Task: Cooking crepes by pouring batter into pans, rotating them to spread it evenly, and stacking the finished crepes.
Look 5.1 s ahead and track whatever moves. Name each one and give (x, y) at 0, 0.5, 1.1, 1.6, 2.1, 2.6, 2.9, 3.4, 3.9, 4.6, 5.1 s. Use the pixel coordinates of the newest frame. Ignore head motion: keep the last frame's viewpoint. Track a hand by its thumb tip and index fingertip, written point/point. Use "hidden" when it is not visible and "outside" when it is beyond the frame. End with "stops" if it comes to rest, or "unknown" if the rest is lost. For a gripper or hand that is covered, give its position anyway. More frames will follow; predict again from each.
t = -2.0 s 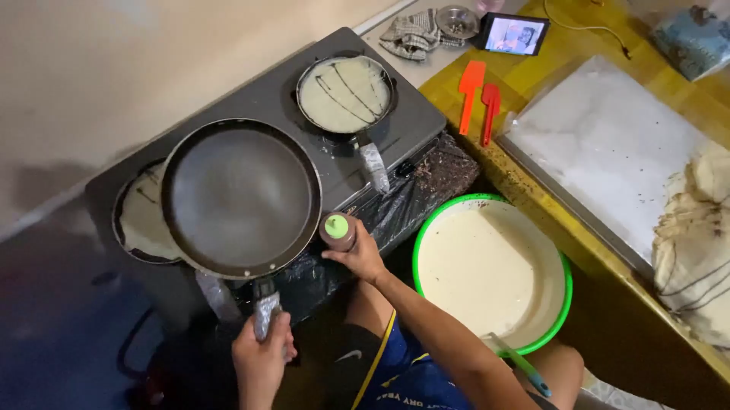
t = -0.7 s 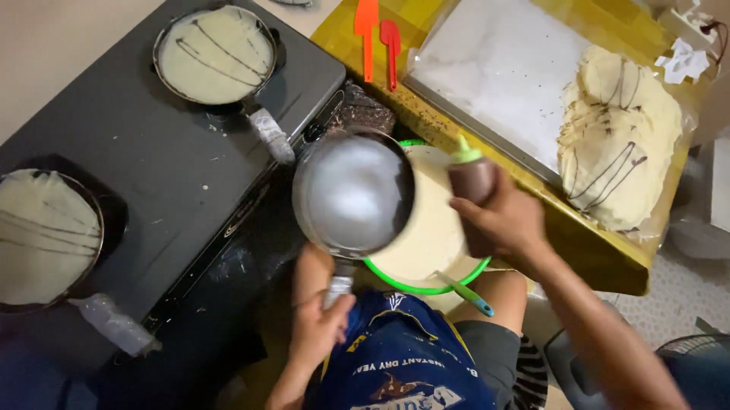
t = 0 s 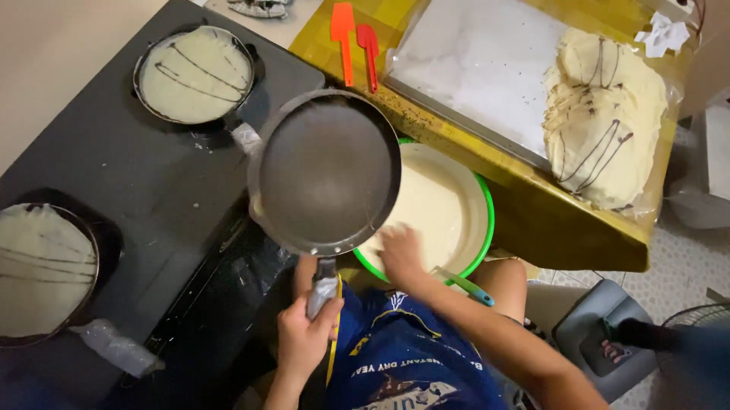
black frying pan with foil-wrapped handle: (327, 173) (382, 200) (402, 201) (386, 197) (424, 195) (431, 218) (427, 209) (428, 197) (422, 204) (422, 206) (421, 213)
chocolate squeeze bottle with green cap: (308, 207) (277, 213) stops
metal ladle with green handle: (462, 284) (475, 232) (460, 224) (467, 188) (451, 221) (468, 215) (501, 215) (473, 242) (491, 245) (452, 274) (466, 286)
left hand: (339, 306)/(336, 308) (363, 273)/(347, 291) (371, 252)/(363, 270) (358, 262)/(366, 284) (397, 265)/(397, 281) (391, 283)/(384, 295) (383, 286)/(382, 296) (390, 276)/(386, 288) (364, 260)/(337, 266) (361, 258)/(355, 262) (407, 291)/(406, 308)
right hand: (377, 254)/(381, 249) (506, 253)/(504, 245) (515, 269)/(509, 242) (520, 233)/(513, 205) (507, 268)/(505, 237) (503, 268)/(513, 248) (541, 277)/(552, 255) (525, 296)/(529, 271) (516, 287)/(526, 272) (457, 314)/(462, 282) (153, 329)/(169, 311)

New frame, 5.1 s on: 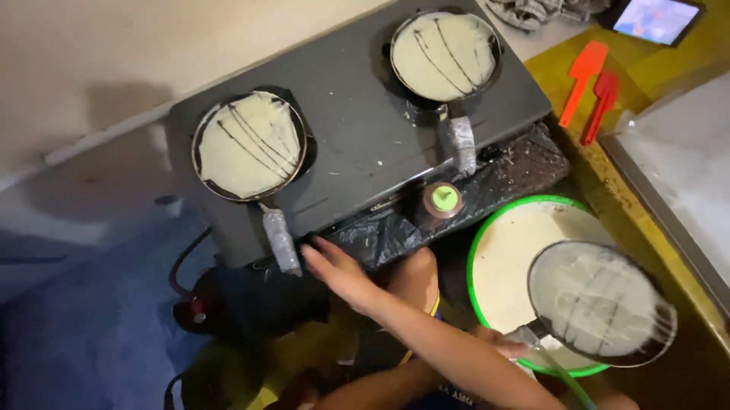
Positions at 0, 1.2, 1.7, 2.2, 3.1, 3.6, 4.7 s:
black frying pan with foil-wrapped handle: (600, 303) (259, 161) stops
black frying pan with foil-wrapped handle: (250, 146) (667, 284) outside outside (436, 173) (400, 218) (474, 211)
chocolate squeeze bottle with green cap: (440, 204) (440, 204) (440, 204) (440, 204) (489, 245) (523, 272) (652, 300)
left hand: (534, 365)/(521, 379) (287, 205)/(302, 200) unknown
right hand: (311, 249)/(317, 240) outside outside outside (480, 263)/(470, 273) (507, 273)/(534, 241) (614, 299)/(667, 267)

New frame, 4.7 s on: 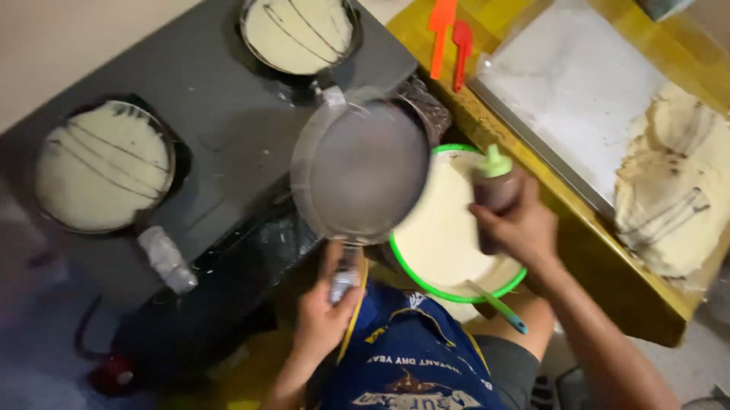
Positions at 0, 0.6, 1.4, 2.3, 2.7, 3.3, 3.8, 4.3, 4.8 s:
black frying pan with foil-wrapped handle: (363, 167) (347, 146) (449, 214) (459, 208) (493, 197) (515, 266) (524, 263) (490, 225) (463, 224)
chocolate squeeze bottle with green cap: (497, 203) (392, 240) (313, 203) stops
metal ladle with green handle: (495, 304) (495, 304) (562, 274) (564, 240) (570, 267) (563, 275) (591, 283) (502, 284) hidden
left hand: (357, 293)/(350, 280) (352, 307)/(341, 295) (395, 257)/(370, 258) (414, 264)/(408, 286) (455, 276)/(451, 291) (452, 307)/(437, 315) (449, 316)/(440, 324) (406, 256)/(402, 263) (390, 260)/(390, 261)
right hand: (477, 212)/(511, 173) (380, 234)/(384, 210) (606, 317)/(601, 297) (592, 302)/(597, 272) (613, 329)/(612, 304) (579, 332)/(589, 311) (608, 353)/(625, 330) (538, 324)/(533, 304) unknown

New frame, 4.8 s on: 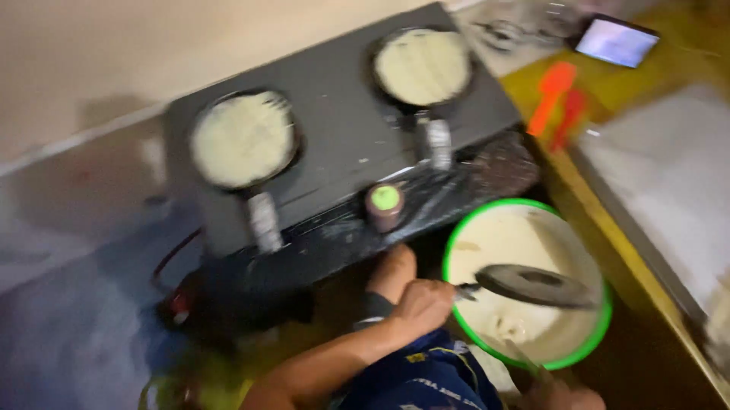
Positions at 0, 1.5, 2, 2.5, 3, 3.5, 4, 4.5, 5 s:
black frying pan with foil-wrapped handle: (534, 286) (413, 80) (419, 87) stops
black frying pan with foil-wrapped handle: (422, 66) (640, 263) outside outside (530, 176) (294, 182) (463, 285) (514, 326) (309, 167)
chocolate squeeze bottle with green cap: (384, 206) (384, 206) (384, 206) (384, 206) (384, 206) (382, 232) (538, 366) (607, 396) (474, 249)
left hand: (448, 298)/(447, 299) (414, 136)/(418, 143) unknown

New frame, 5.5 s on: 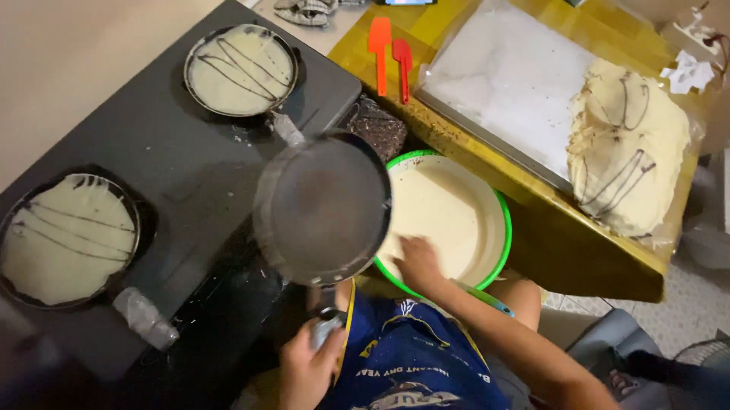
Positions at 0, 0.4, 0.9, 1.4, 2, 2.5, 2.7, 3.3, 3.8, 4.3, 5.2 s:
black frying pan with foil-wrapped handle: (325, 207) (413, 231) (418, 218) (406, 200) (419, 193) (450, 244) (460, 249) (481, 238) (482, 229) (475, 229) (472, 226)
chocolate squeeze bottle with green cap: (315, 214) (286, 220) stops
metal ladle with green handle: (487, 298) (481, 258) (511, 259) (495, 221) (494, 238) (495, 245) (488, 250) (519, 228) (515, 256) (520, 259) (487, 281)
left hand: (342, 337)/(337, 330) (383, 294)/(363, 307) (381, 271)/(366, 283) (372, 247)/(369, 269) (413, 294)/(413, 295) (420, 270)/(402, 287) (418, 291)/(399, 302) (436, 329)/(431, 333) (432, 320)/(426, 324) (422, 320)/(416, 324) (389, 272)/(383, 275)
right hand: (393, 259)/(399, 237) (511, 272)/(507, 271) (572, 298)/(564, 278) (556, 268)/(540, 241) (581, 286)/(561, 264) (548, 292)/(541, 267) (531, 298)/(529, 275) (581, 284)/(569, 257) (608, 317)/(591, 294) (599, 325)/(587, 299) (521, 307)/(531, 306)

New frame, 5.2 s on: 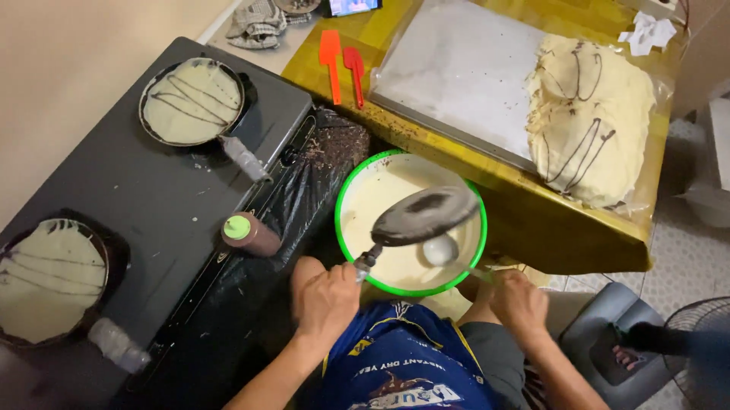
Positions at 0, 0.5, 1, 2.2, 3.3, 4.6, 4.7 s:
black frying pan with foil-wrapped handle: (51, 281) (51, 281) (51, 281) (411, 186) (583, 27) (360, 244) (399, 250)
black frying pan with foil-wrapped handle: (425, 216) (411, 225) (424, 231) (49, 293) stops
chocolate squeeze bottle with green cap: (251, 235) (251, 235) (251, 235) (251, 235) (251, 235) (426, 266) (439, 235)
metal ladle with green handle: (465, 268) (454, 280) (472, 288) stops
left hand: (355, 272)/(348, 275) (359, 270)/(351, 276) (383, 295)/(384, 282) (113, 337)/(137, 323) (396, 282)/(387, 254) (355, 334)/(351, 343) (380, 331)/(374, 342)
right hand: (501, 289)/(511, 287) (467, 297)/(461, 287) (248, 270)/(255, 268) (482, 275)/(449, 263) (580, 145)/(582, 141) (418, 281)/(416, 239) (443, 254)/(439, 216)

